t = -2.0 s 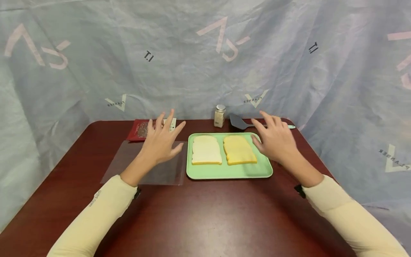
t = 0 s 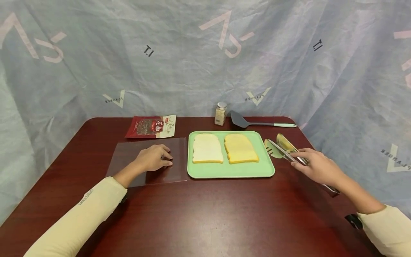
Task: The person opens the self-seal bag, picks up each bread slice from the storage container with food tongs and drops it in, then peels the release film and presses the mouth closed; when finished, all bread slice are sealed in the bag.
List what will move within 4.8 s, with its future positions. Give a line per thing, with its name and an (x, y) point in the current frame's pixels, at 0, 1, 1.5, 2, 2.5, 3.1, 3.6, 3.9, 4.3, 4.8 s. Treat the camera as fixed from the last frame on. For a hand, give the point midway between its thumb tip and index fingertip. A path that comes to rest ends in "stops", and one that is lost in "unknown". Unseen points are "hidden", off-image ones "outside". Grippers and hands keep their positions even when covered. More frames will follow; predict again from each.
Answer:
metal food tongs: (301, 163) (253, 158) (249, 157) (248, 155) (250, 157) (248, 159) (250, 158) (251, 157) (251, 158) (246, 160)
white bread slice: (207, 148) (207, 148) (207, 148) (204, 147) (204, 147) (204, 147) (204, 147) (204, 147) (203, 146) (199, 146)
right hand: (291, 160) (247, 154) (243, 152) (242, 148) (249, 156) (250, 157) (250, 154) (252, 153) (252, 155) (249, 156)

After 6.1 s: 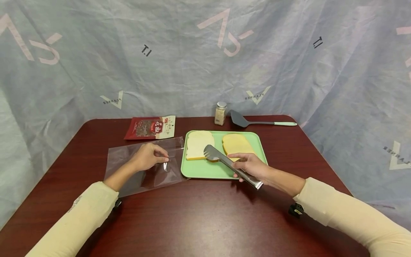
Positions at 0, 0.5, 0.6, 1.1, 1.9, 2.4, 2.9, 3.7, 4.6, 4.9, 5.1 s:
clear self-seal plastic bag: (146, 166) (146, 166) (145, 165) (144, 162) (145, 163) (137, 160) (138, 163) (140, 166) stops
metal food tongs: (232, 166) (238, 164) (240, 164) (244, 165) (237, 166) (224, 168) (224, 166) (217, 168) (213, 165) (211, 165) (208, 163)
white bread slice: (200, 145) (201, 144) (201, 143) (198, 146) (189, 162) (174, 168) (172, 166) (169, 169) (167, 168) (164, 171) (162, 168)
left hand: (170, 159) (168, 157) (169, 156) (165, 153) (164, 155) (158, 157) (153, 156) (159, 159) (160, 160) stops
right hand: (232, 162) (238, 162) (240, 162) (243, 161) (236, 165) (224, 166) (224, 164) (219, 166) (215, 163) (213, 164) (211, 163)

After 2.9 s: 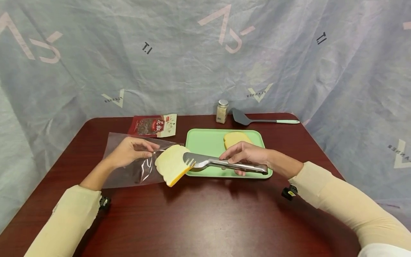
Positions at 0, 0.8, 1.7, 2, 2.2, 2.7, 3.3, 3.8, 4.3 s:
metal food tongs: (225, 165) (219, 166) (214, 163) (212, 164) (210, 162) (208, 162) (208, 164) (211, 174) (213, 174)
white bread slice: (173, 165) (170, 168) (168, 166) (165, 169) (164, 166) (161, 167) (165, 169) (165, 173) (165, 170)
left hand: (154, 154) (160, 157) (161, 158) (163, 159) (164, 159) (165, 159) (165, 157) (165, 157) (164, 154)
right hand: (226, 162) (220, 165) (217, 162) (215, 162) (213, 161) (211, 161) (209, 161) (211, 169) (213, 167)

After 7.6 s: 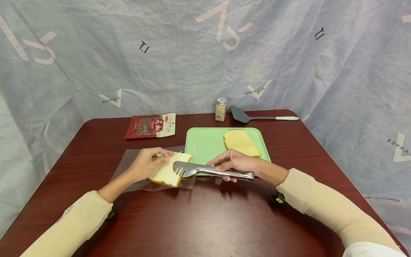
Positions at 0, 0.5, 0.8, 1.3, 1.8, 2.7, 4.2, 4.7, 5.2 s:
clear self-seal plastic bag: (153, 170) (160, 170) (160, 170) stops
metal food tongs: (213, 171) (209, 170) (205, 169) (199, 167) (223, 165) (290, 175) (261, 167) (263, 166) (265, 165)
white bread slice: (171, 168) (167, 169) (164, 169) stops
right hand: (213, 169) (210, 167) (205, 166) (202, 164) (226, 160) (286, 165) (262, 160) (264, 161) (266, 160)

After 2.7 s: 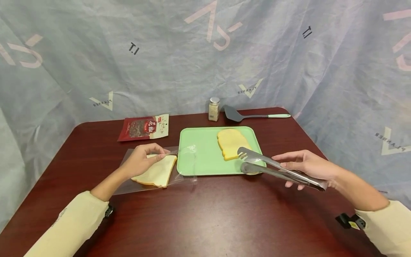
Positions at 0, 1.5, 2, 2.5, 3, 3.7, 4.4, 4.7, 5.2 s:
metal food tongs: (282, 172) (254, 165) (256, 164) (258, 163) (260, 166) (267, 185) (254, 181) (250, 181) (246, 175)
yellow bread slice: (234, 143) (230, 140) (231, 140) (232, 140) (227, 140) (218, 161) (203, 168) (200, 168) (197, 166)
right hand: (278, 162) (255, 158) (256, 159) (258, 158) (259, 162) (265, 180) (253, 178) (250, 177) (247, 172)

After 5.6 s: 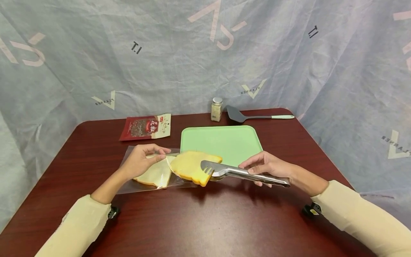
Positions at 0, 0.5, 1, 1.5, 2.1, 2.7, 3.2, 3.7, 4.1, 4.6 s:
clear self-seal plastic bag: (157, 169) (156, 170) (156, 170) (156, 171) (155, 169) (151, 169) (149, 169) stops
metal food tongs: (245, 175) (238, 174) (235, 174) (229, 173) (221, 171) (211, 170) (205, 170) (199, 169) (201, 171) (198, 175)
yellow bread slice: (195, 166) (189, 168) (186, 169) (183, 171) (175, 172) (166, 171) (162, 171) stops
right hand: (246, 171) (239, 171) (236, 172) (232, 170) (224, 168) (213, 166) (206, 166) (200, 165) (202, 168) (198, 171)

